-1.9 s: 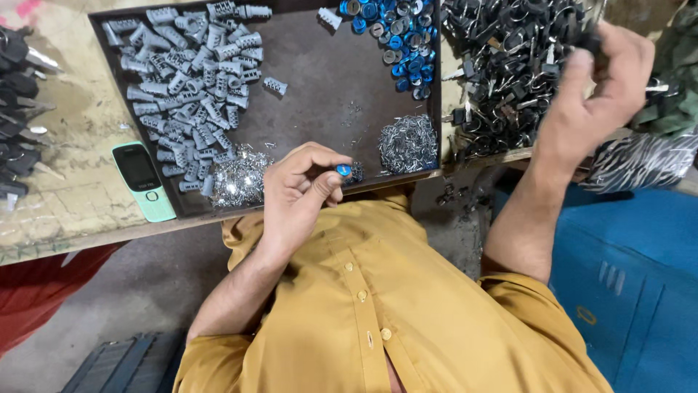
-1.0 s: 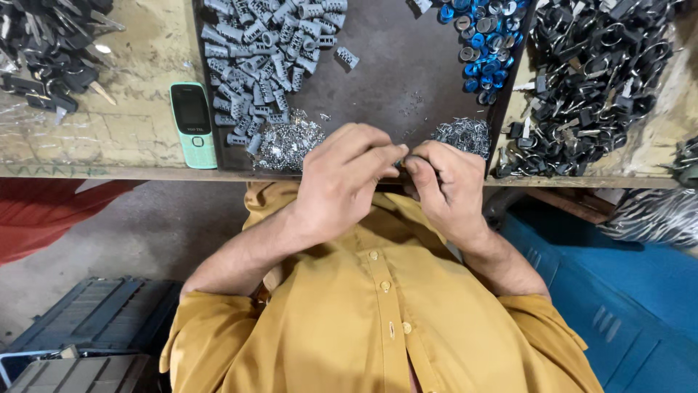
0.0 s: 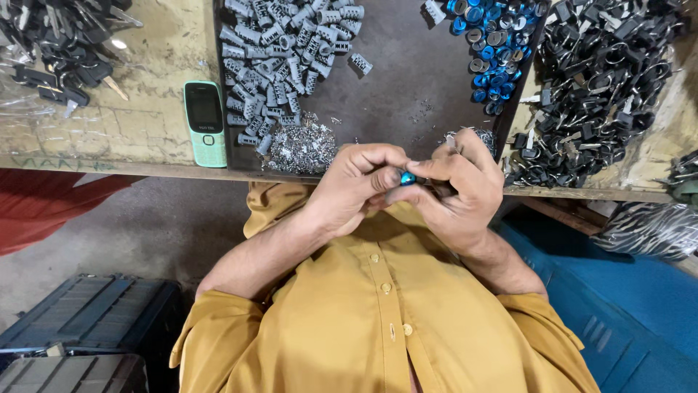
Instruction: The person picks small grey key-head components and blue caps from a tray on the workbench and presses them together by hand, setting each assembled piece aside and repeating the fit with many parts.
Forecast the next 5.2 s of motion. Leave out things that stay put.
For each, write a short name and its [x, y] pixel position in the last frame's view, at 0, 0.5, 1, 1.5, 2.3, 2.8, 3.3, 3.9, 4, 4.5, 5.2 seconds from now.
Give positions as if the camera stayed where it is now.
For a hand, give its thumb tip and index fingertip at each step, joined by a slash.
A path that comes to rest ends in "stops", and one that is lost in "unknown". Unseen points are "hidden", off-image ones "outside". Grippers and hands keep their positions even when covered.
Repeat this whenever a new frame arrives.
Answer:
grey lock cylinder with blue cap: [405, 177] [392, 170] [407, 189] [387, 181] [396, 107] [401, 60] stops
bunch of black-headed keys: [438, 186] [416, 174] [425, 183] [407, 191] [416, 55] [433, 47] stops
left hand: [395, 173]/[408, 174] [395, 173]/[397, 166] [405, 189]/[409, 172] [388, 185]/[391, 171] [314, 156]/[306, 146] [325, 161]/[318, 153] [368, 193]/[367, 190] [370, 180]/[363, 178] [370, 178]/[363, 178] [398, 174]/[395, 175] [404, 173]/[399, 176]
right hand: [387, 192]/[413, 162] [416, 184]/[421, 155] [428, 188]/[426, 161] [379, 211]/[384, 139] [376, 101]/[369, 93] [353, 138]/[352, 130] [375, 198]/[384, 189] [436, 142]/[445, 134] [437, 137]/[445, 131] [421, 171]/[424, 167] [416, 175]/[423, 170]

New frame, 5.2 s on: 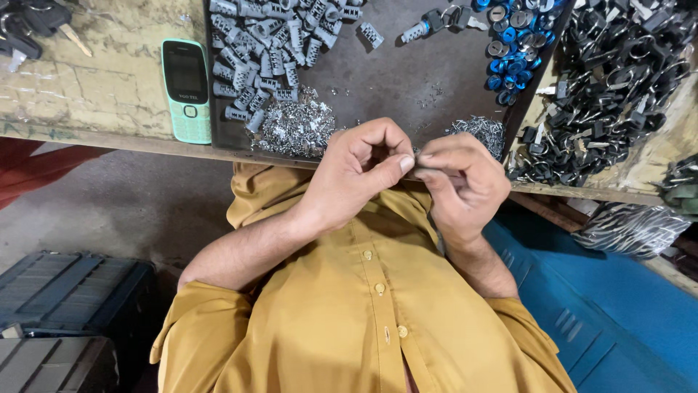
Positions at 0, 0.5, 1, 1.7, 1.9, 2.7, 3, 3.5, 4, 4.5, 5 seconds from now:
grey slotted lock cylinder: [371, 35] [371, 35] [371, 35] [371, 35] [371, 35] [371, 35] [371, 35] [371, 35] [371, 35] [386, 91] [400, 144]
left hand: [410, 161]/[404, 164] [411, 160]/[406, 164] [404, 157]/[396, 159] [418, 171]/[412, 173] [423, 164]/[420, 168] [430, 168]/[427, 172] [427, 172]/[423, 172] [426, 170]/[417, 171] [421, 162]/[414, 163] [366, 142]/[356, 146] [378, 148]/[372, 150]
right hand: [421, 164]/[429, 158] [423, 162]/[427, 154] [479, 160]/[484, 150] [472, 167]/[472, 168] [435, 173]/[443, 172] [436, 173]/[449, 173] [431, 175]/[446, 174] [428, 171]/[442, 169] [433, 157]/[449, 152] [365, 48]/[354, 11] [405, 149]/[411, 131]

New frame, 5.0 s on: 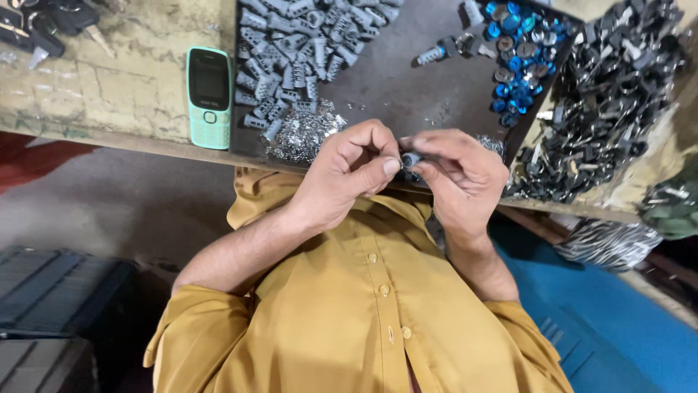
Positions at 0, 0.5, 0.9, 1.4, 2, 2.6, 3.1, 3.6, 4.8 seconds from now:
bunch of black-headed keys: [465, 45] [465, 45] [465, 45] [465, 45] [465, 45] [465, 45] [465, 45] [465, 45] [461, 98]
grey slotted lock cylinder: [410, 159] [415, 174] [413, 177] [413, 168] hidden hidden hidden [418, 172] [373, 147]
round blue cap: hidden hidden hidden hidden hidden hidden hidden [428, 169] [384, 146]
left hand: [393, 163]/[386, 164] [402, 176]/[391, 173] [403, 183]/[391, 179] [398, 176]/[401, 173] [378, 164]/[379, 158] [411, 178]/[411, 170] [415, 180]/[416, 172] [417, 184]/[414, 178] [385, 151]/[387, 137]
right hand: [415, 165]/[423, 148] [418, 176]/[425, 163] [413, 175]/[424, 168] [418, 171]/[430, 164] [500, 87]/[506, 76] [508, 83]/[510, 74] [509, 82]/[512, 75] [430, 177]/[435, 159] [448, 119]/[456, 105]

